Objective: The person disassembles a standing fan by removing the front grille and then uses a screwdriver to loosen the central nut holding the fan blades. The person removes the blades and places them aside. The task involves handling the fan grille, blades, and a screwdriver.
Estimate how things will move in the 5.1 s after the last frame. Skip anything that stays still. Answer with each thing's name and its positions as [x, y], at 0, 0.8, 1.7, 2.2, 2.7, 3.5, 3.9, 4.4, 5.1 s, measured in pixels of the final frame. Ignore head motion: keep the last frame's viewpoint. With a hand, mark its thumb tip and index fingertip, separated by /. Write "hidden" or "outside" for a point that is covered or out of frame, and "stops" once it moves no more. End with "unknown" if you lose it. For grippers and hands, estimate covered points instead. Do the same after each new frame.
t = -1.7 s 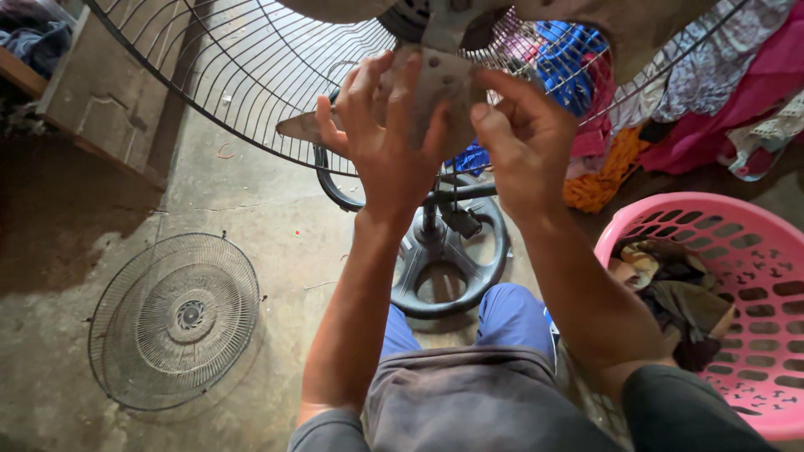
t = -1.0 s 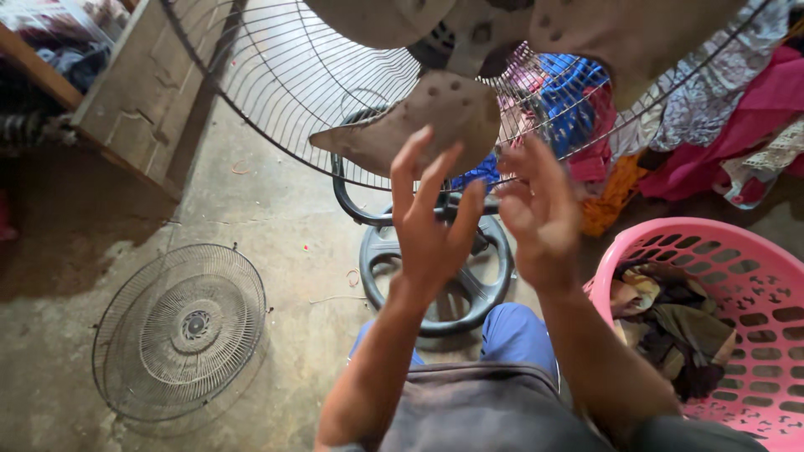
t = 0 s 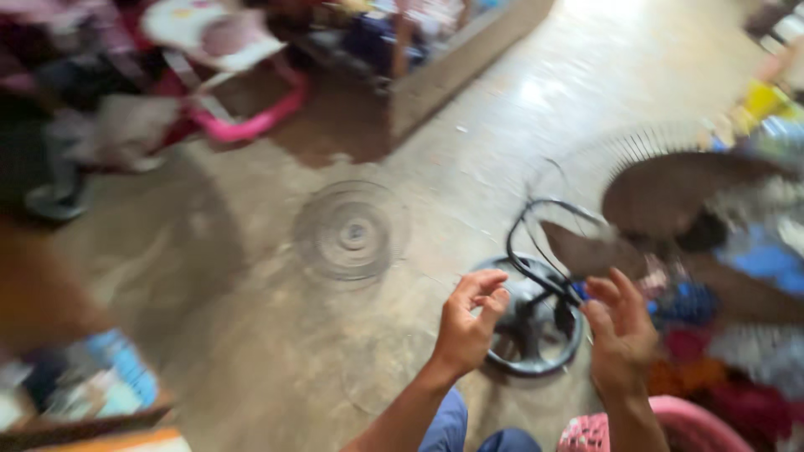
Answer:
left hand: [504, 292]/[505, 276] [61, 311]/[55, 290] outside outside unknown
right hand: [592, 306]/[613, 274] [154, 171]/[123, 129] outside outside outside outside outside outside unknown

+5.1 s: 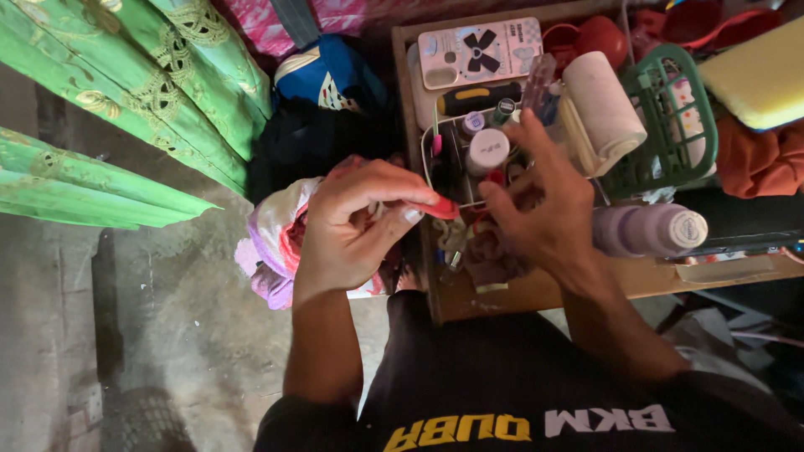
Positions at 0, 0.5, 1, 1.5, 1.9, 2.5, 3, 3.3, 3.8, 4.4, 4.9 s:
red plastic comb: [433, 205] [442, 150] [440, 140] [438, 139] [442, 127] [445, 110] [425, 76] stops
left hand: [420, 207]/[423, 197] [397, 130]/[408, 111] [419, 113]/[438, 88] [418, 111]/[432, 93] [409, 101]/[423, 77] [416, 94]/[424, 72] [486, 149]/[489, 133] [542, 181]/[541, 150] [531, 199]/[540, 177] [502, 212]/[505, 196] [493, 182]/[495, 164]
right hand: [488, 186]/[531, 111] [483, 185]/[500, 141] [519, 184]/[537, 150] [494, 188]/[517, 185] [504, 180]/[514, 176] [522, 180]/[529, 182] [510, 196]/[522, 189] [510, 208]/[522, 200] [535, 220]/[545, 205] [586, 188]/[594, 188] [620, 169]/[631, 166]

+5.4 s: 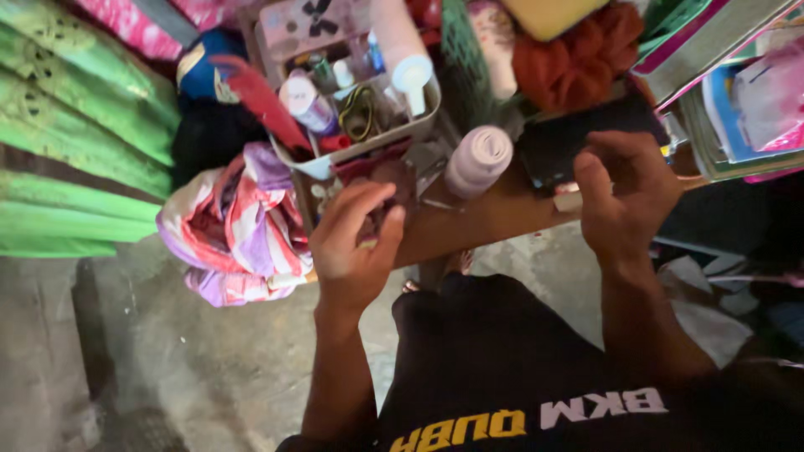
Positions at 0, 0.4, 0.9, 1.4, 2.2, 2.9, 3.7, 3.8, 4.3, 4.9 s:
red-handled scissors: hidden hidden hidden [468, 163] outside outside outside outside outside outside
left hand: [399, 210]/[387, 188] [454, 175]/[459, 161] [446, 193]/[444, 177] [449, 164]/[441, 147] outside outside outside outside unknown
right hand: [581, 155]/[595, 142] [550, 188]/[566, 159] [552, 203]/[557, 187] [514, 249]/[515, 232] outside outside outside outside unknown

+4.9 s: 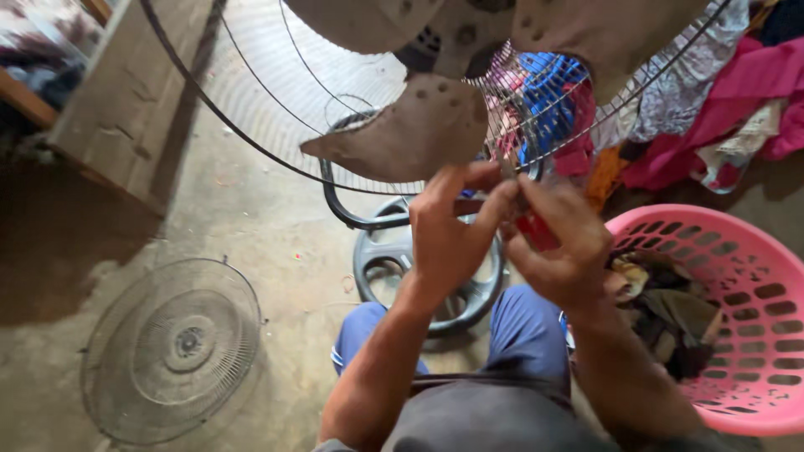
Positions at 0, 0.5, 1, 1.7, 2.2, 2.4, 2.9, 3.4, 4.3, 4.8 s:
red-handled scissors: [528, 216] [509, 165] [504, 153] [510, 145] [512, 153] [512, 155] [502, 165] [488, 164] [507, 153] [545, 162]
three-blade metal fan propeller: [467, 34] [428, 105] [426, 115] [443, 106] [440, 109] [441, 117] [437, 119] [434, 116] [439, 119] [449, 126]
left hand: [508, 187]/[496, 163] [440, 135]/[403, 113] [441, 122]/[407, 113] [446, 125]/[416, 104] [425, 129]/[412, 102] [424, 131]/[416, 110] [422, 131]/[421, 120] [423, 132]/[416, 115] [427, 135]/[424, 127] [429, 129]/[429, 115]
right hand: [510, 224]/[526, 176] [493, 174]/[507, 137] [499, 154]/[492, 133] [500, 145]/[502, 139] [498, 145]/[502, 142] [505, 156]/[502, 143] [495, 164]/[490, 152] [481, 156]/[468, 140] [506, 154]/[504, 140] [516, 164]/[513, 145]

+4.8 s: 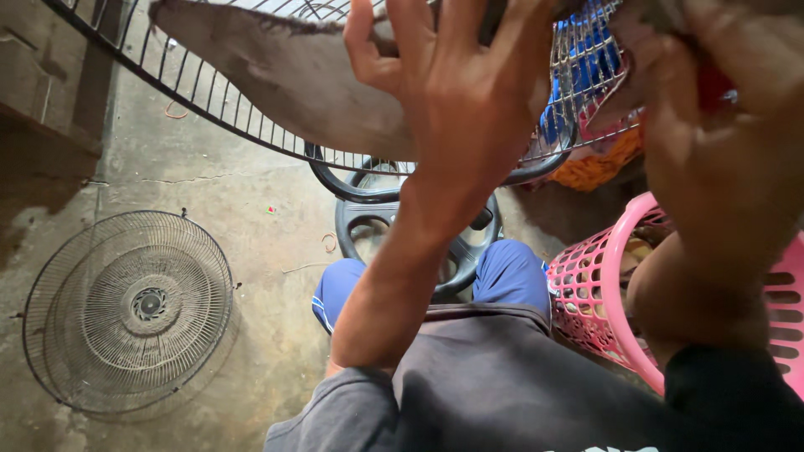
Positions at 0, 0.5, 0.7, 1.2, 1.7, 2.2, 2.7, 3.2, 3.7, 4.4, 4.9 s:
red-handled scissors: [706, 78] [696, 79] [661, 68] [618, 108] [612, 105] [612, 98] [576, 118] [603, 79] [577, 97] [598, 78] [646, 56]
three-blade metal fan propeller: [553, 10] outside outside outside outside outside outside outside outside outside outside
left hand: [531, 6]/outside [565, 14]/outside [537, 19]/outside [564, 20]/outside [585, 21]/outside [596, 24]/outside [593, 31]/outside [603, 18]/outside [598, 17]/outside [590, 1]/outside outside
right hand: [648, 81]/[658, 48] [641, 72]/[653, 41] [643, 67]/[658, 39] [603, 89]/[621, 59] [595, 92]/[613, 67] [598, 84]/[615, 62] [581, 79]/[580, 54] [594, 57]/[602, 43] [585, 62]/[584, 44] [587, 61]/[598, 43] [617, 38]/outside

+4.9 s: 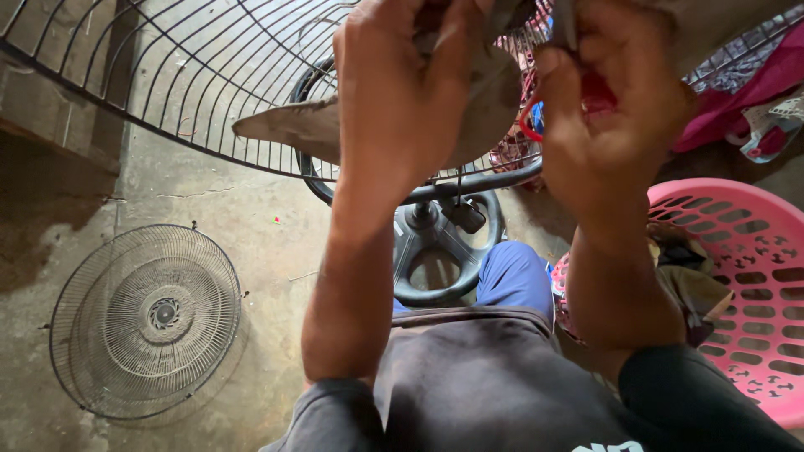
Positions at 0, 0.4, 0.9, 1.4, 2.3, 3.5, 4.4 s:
red-handled scissors: [580, 78] [580, 73] [571, 69] [573, 66] [576, 68] [574, 111] [640, 41]
three-blade metal fan propeller: [496, 10] [493, 15] [487, 18] [491, 14] [499, 17] [503, 21] outside
left hand: [463, 1]/[467, 0] [445, 3]/[457, 16] [437, 1]/[451, 17] outside/[460, 1] [459, 6]/[454, 12] [464, 27]/[460, 9] [496, 42]/[503, 55]
right hand: [556, 63]/[575, 21] [553, 43]/[565, 4] [548, 57]/[548, 17] [550, 55]/[558, 0] [559, 54]/[558, 3] [565, 105]/[588, 61] [652, 97]/[663, 68]

